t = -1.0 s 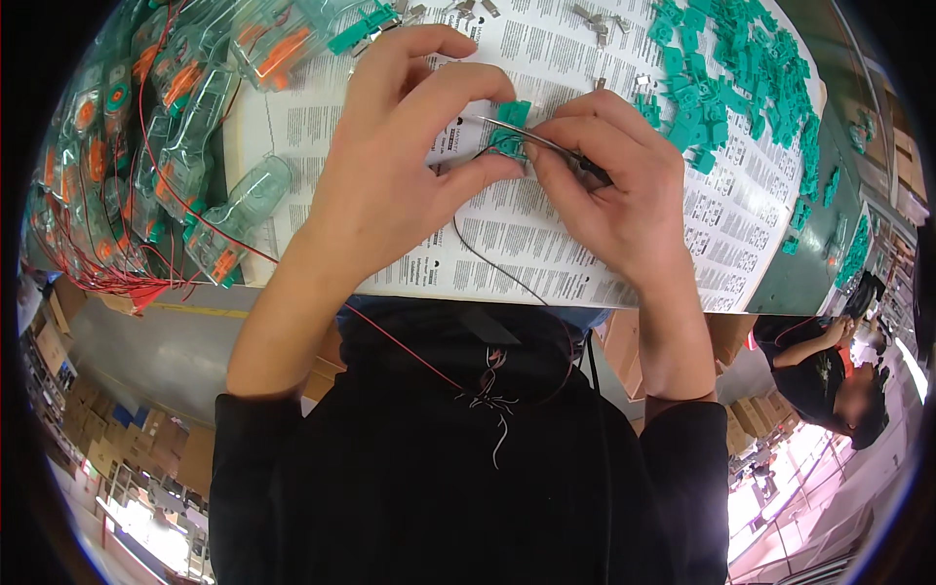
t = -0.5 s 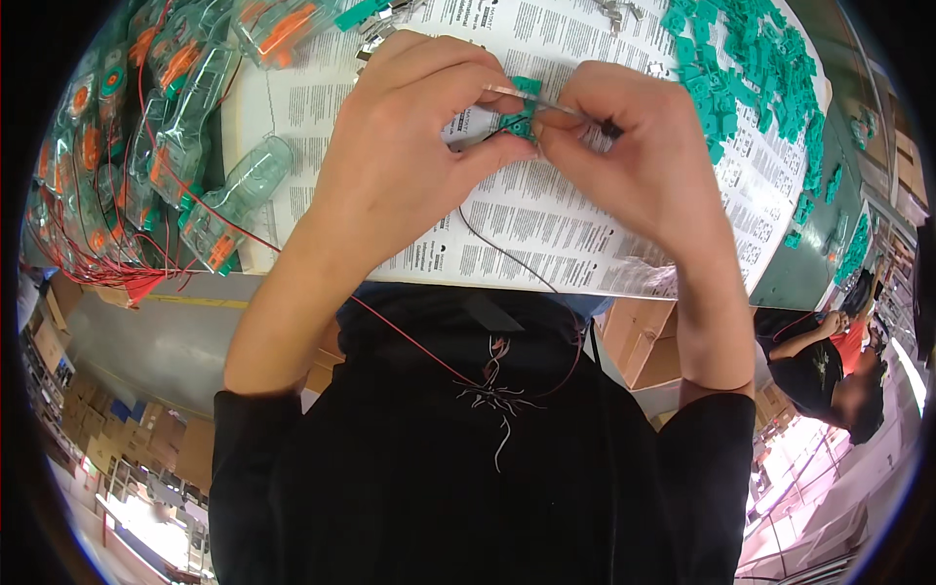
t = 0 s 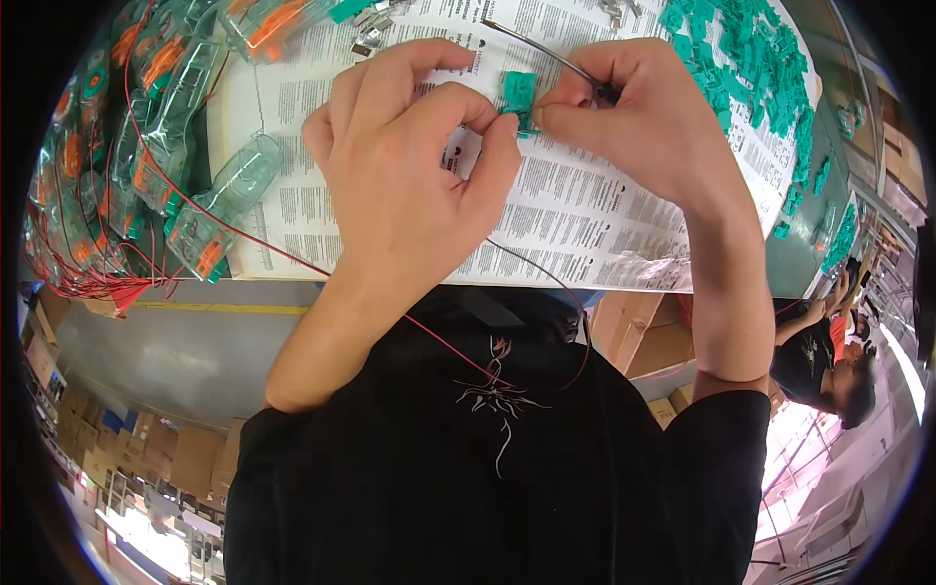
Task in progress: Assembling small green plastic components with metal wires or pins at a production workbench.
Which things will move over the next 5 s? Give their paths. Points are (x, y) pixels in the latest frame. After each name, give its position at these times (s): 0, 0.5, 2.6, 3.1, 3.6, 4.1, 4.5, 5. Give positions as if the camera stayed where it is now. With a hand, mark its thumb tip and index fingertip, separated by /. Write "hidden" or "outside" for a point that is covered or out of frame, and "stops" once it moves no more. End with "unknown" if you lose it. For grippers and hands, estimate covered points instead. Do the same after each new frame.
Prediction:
small black-handled screwdriver: (560, 60) (575, 104) (556, 121) (542, 119) (543, 103) (536, 143) (531, 137) (508, 152)
thin red and black wire: (538, 268) (544, 268) (545, 266) (546, 269) (551, 271) (510, 275) (479, 272) (474, 267)
left hand: (500, 133)/(486, 128) (491, 129)/(494, 125) (487, 127)/(489, 127) (493, 133)/(487, 129) (497, 131)/(484, 131) (473, 124)/(468, 120) (467, 129)/(452, 117) (487, 103)/(444, 120)
right hand: (548, 119)/(564, 121) (596, 142)/(587, 110) (608, 151)/(577, 125) (625, 171)/(575, 128) (613, 102)/(591, 95) (531, 146)/(533, 128) (527, 142)/(524, 123) (535, 150)/(517, 128)

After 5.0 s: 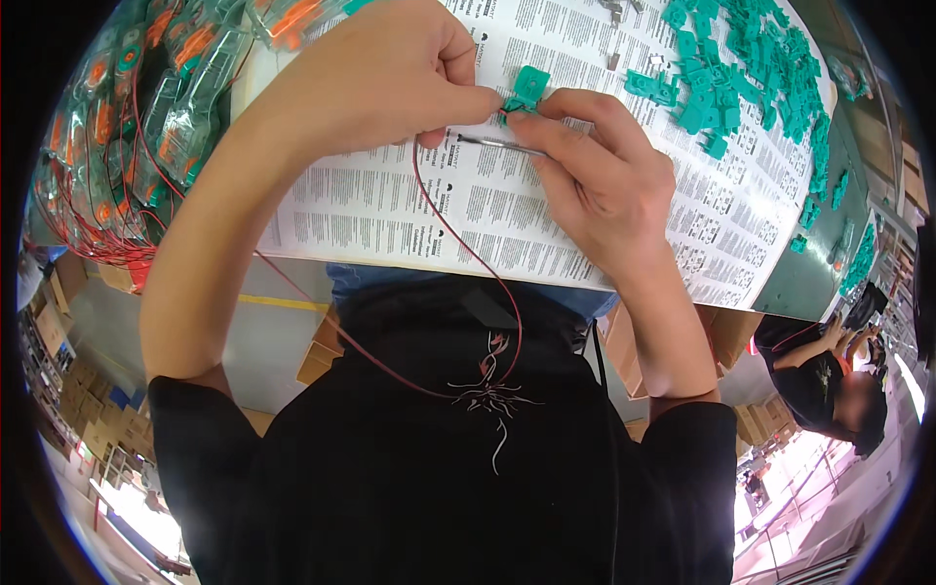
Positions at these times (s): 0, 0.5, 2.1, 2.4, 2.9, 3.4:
green plastic hinged clip: (526, 91) (531, 93) (535, 95) (553, 89) (524, 132) (657, 70)
small black-handled screwdriver: (515, 146) hidden (607, 89) (629, 86) (667, 107) (718, 142)
thin red and black wire: (475, 256) (471, 257) (468, 266) (471, 272) (472, 274) (548, 320)
left hand: (495, 97)/(453, 112) (491, 112)/(445, 117) (495, 109)/(457, 124) (539, 99)/(504, 118) (539, 83)/(521, 135) (606, 51)/(588, 87)
right hand: (542, 146)/(522, 122) (543, 144)/(524, 122) (542, 138)/(559, 76) (547, 136)/(563, 72) (566, 148)/(552, 121) (641, 98)/(654, 58)

